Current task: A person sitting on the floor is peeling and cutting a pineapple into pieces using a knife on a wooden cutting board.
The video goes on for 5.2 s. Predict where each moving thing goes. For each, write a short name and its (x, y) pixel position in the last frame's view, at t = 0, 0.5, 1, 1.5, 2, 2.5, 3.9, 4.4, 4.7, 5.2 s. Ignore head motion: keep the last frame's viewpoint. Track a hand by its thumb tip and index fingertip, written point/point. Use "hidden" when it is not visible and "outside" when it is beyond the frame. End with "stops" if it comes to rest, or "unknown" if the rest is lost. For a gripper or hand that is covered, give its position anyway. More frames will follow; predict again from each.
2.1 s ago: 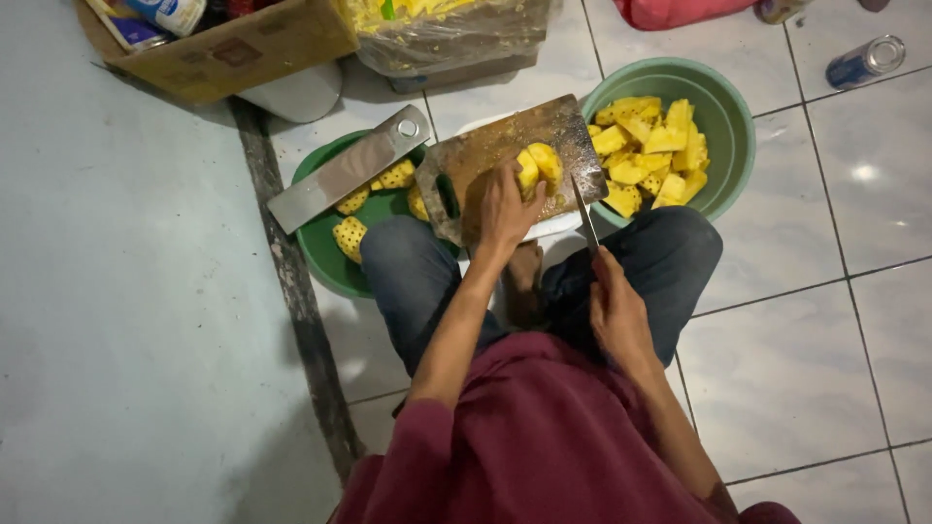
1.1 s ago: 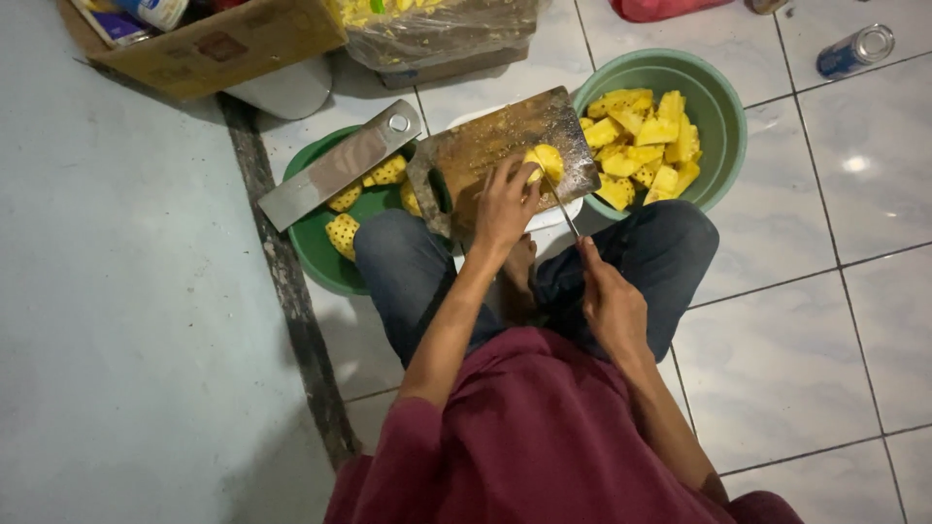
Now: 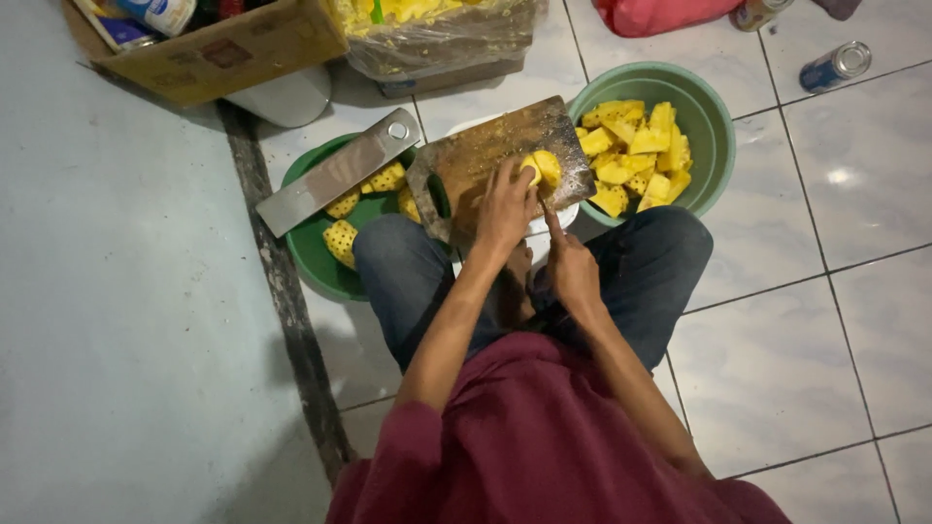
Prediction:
red-handled knife: (545, 198) (555, 223) (553, 218) (545, 205) (550, 207) (548, 190) (567, 201) (554, 187) (552, 205) (568, 250)
peeled pineapple half: (529, 172) (535, 171) (536, 163) (524, 150) (530, 153) (529, 154) (536, 166) stops
peeled pineapple chunk: (548, 167) (555, 170) (556, 159) (543, 146) (550, 149) (548, 150) (557, 162) stops
left hand: (534, 188)/(532, 176) (542, 184)/(542, 172) (535, 178)/(538, 173) (526, 164)/(527, 155) (535, 166)/(531, 157) (532, 169)/(531, 158) (536, 181)/(536, 167) (543, 181)/(538, 173) (540, 180)/(535, 171) (542, 177)/(532, 165)
right hand: (555, 245)/(547, 213) (568, 276)/(562, 239) (563, 269)/(560, 229) (555, 254)/(549, 216) (551, 267)/(556, 221) (546, 246)/(555, 203) (578, 251)/(574, 213) (556, 231)/(553, 192) (555, 257)/(556, 216) (584, 307)/(579, 271)

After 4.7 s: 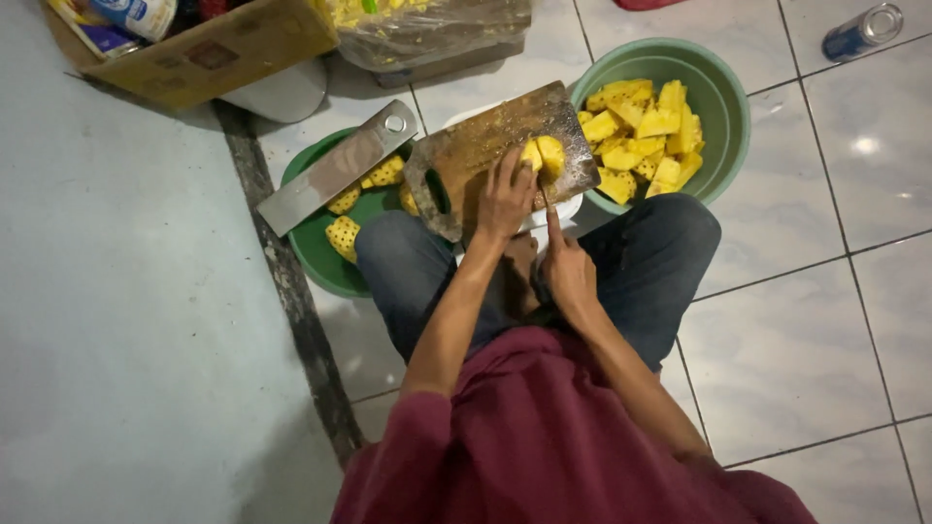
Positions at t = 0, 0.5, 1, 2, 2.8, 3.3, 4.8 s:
red-handled knife: (546, 198) (563, 244) (553, 198) (547, 194) (555, 216) (550, 213) (545, 213)
right hand: (551, 251)/(551, 209) (580, 302)/(574, 265) (565, 255)/(558, 217) (553, 242)/(550, 198) (564, 272)/(563, 228) (558, 261)/(559, 225) (549, 249)/(559, 217)

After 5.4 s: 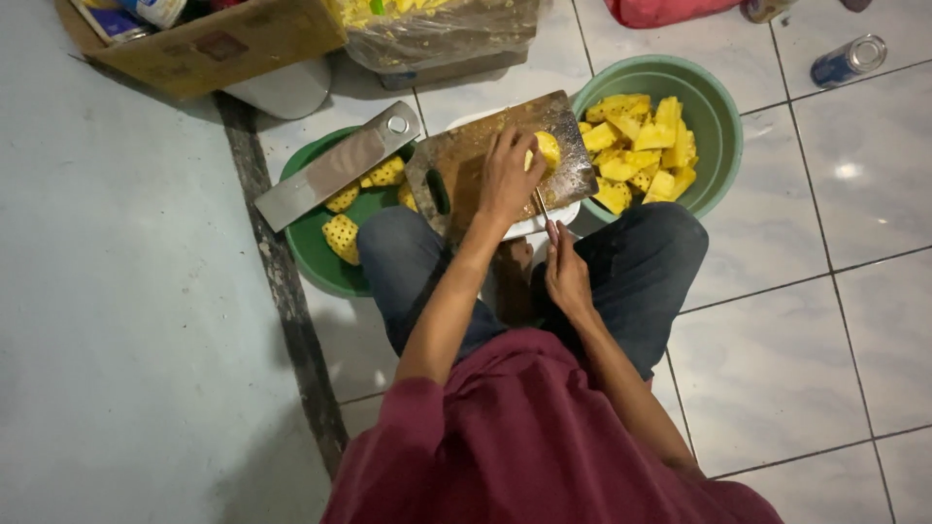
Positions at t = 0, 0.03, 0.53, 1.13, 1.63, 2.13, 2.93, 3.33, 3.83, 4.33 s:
red-handled knife: (545, 213) (545, 213) (553, 223) (541, 195) (556, 239) (561, 226) (547, 216) (558, 227) (539, 195) (550, 233)
right hand: (552, 250)/(555, 224) (553, 250)/(556, 223) (565, 266)/(558, 233) (538, 242)/(543, 192) (564, 298)/(566, 260) (573, 276)/(569, 239) (552, 271)/(554, 228) (567, 284)/(567, 243) (536, 243)/(544, 196) (560, 293)/(559, 248)

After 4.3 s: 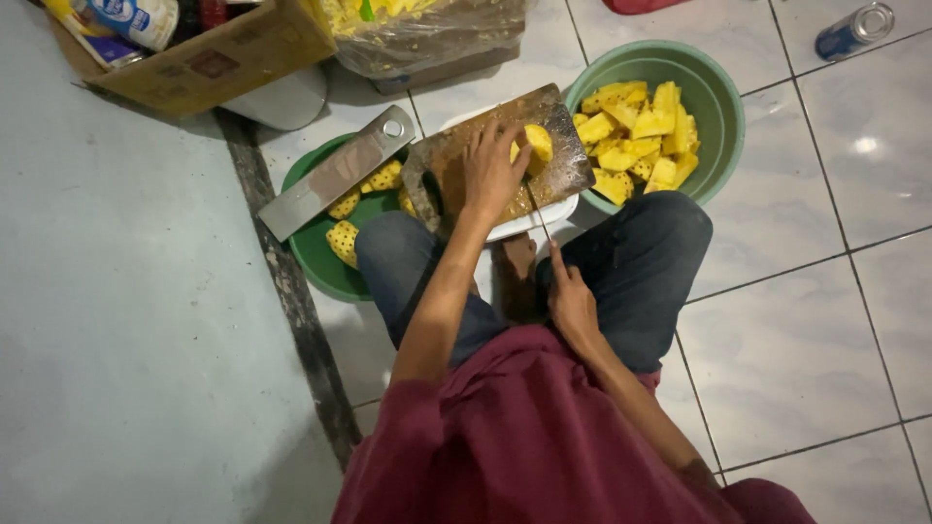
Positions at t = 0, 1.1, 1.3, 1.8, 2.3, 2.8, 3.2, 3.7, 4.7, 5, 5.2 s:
red-handled knife: (545, 229) (541, 214) (551, 231) (527, 183) (542, 217) (544, 226) (552, 223) (548, 220) (552, 215) (551, 189) (547, 193)
peeled pineapple half: (515, 150) (512, 152) (511, 151) (497, 160) (488, 161) (490, 169) (494, 174) (493, 167) (507, 180) (499, 172) (510, 174)
peeled pineapple chunk: (539, 143) (537, 140) (537, 141) (537, 144) (566, 98) stops
left hand: (527, 148)/(523, 134) (526, 149)/(524, 134) (526, 149)/(523, 133) (507, 177)/(496, 143) (487, 180)/(461, 153) (489, 190)/(469, 165) (489, 186)/(473, 180) (496, 188)/(476, 181) (509, 200)/(483, 171) (490, 184)/(473, 179) (499, 190)/(481, 182)
right hand: (557, 288)/(555, 243) (554, 270)/(550, 228) (564, 288)/(560, 245) (529, 241)/(532, 187) (559, 270)/(553, 231) (557, 272)/(561, 236) (558, 266)/(564, 234) (556, 260)/(559, 234) (554, 255)/(560, 223) (561, 230)/(564, 190) (558, 235)/(561, 197)

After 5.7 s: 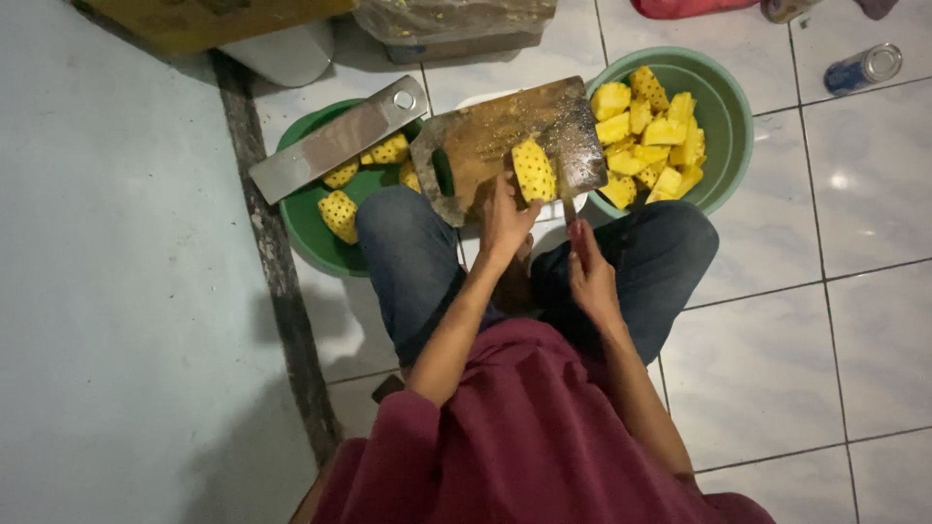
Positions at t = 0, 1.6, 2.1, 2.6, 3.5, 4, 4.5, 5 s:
red-handled knife: (571, 217) (551, 160) (567, 169) (567, 169) (557, 156) (570, 172) (545, 194) (556, 196)
peeled pineapple half: (534, 170) (521, 158) (532, 159) (546, 142) (526, 140) (531, 142) (524, 144) (524, 149)
left hand: (539, 202)/(510, 175) (526, 189)/(510, 157) (526, 185)/(503, 160) (541, 169)/(516, 136) (533, 166)/(509, 140) (530, 163)/(508, 140) (541, 163)/(523, 140) (529, 170)/(501, 140)
right hand: (570, 255)/(580, 220) (546, 213)/(560, 174) unknown

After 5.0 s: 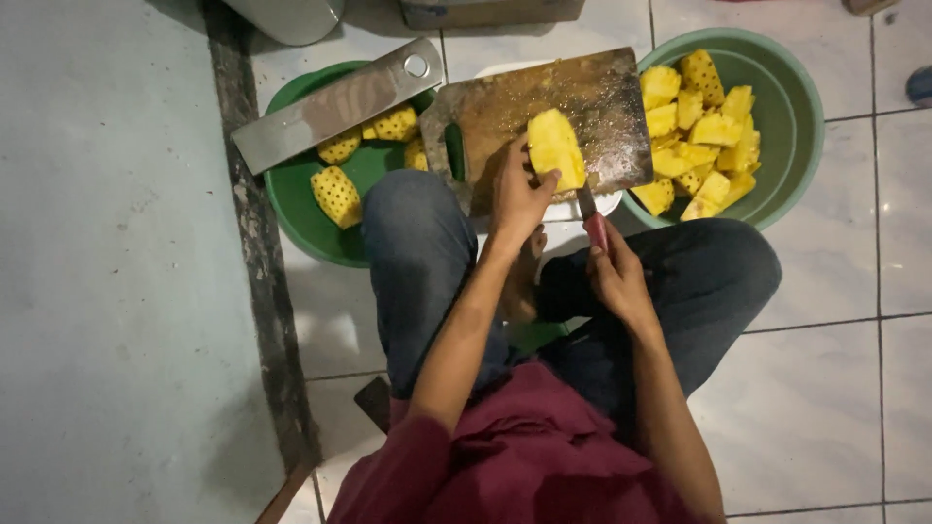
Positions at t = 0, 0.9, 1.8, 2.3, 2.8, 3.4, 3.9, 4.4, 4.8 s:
red-handled knife: (588, 208) (606, 217) (599, 228) (612, 230) (619, 224) (637, 267) (601, 232) (581, 233) (620, 213)
left hand: (559, 175)/(528, 137) (568, 181)/(536, 142) (568, 182)/(537, 143) (568, 186)/(536, 145) (568, 187)/(536, 147) (561, 194)/(534, 161) (565, 192)/(535, 164) (565, 189)/(561, 170) (566, 159)/(538, 147)
right hand: (597, 250)/(598, 219) (606, 263)/(614, 225) (606, 271)/(611, 238) (612, 271)/(621, 237) (622, 270)/(629, 236) (635, 302)/(627, 291) (606, 273)/(603, 253) (592, 266)/(589, 247) (629, 252)/(629, 225)

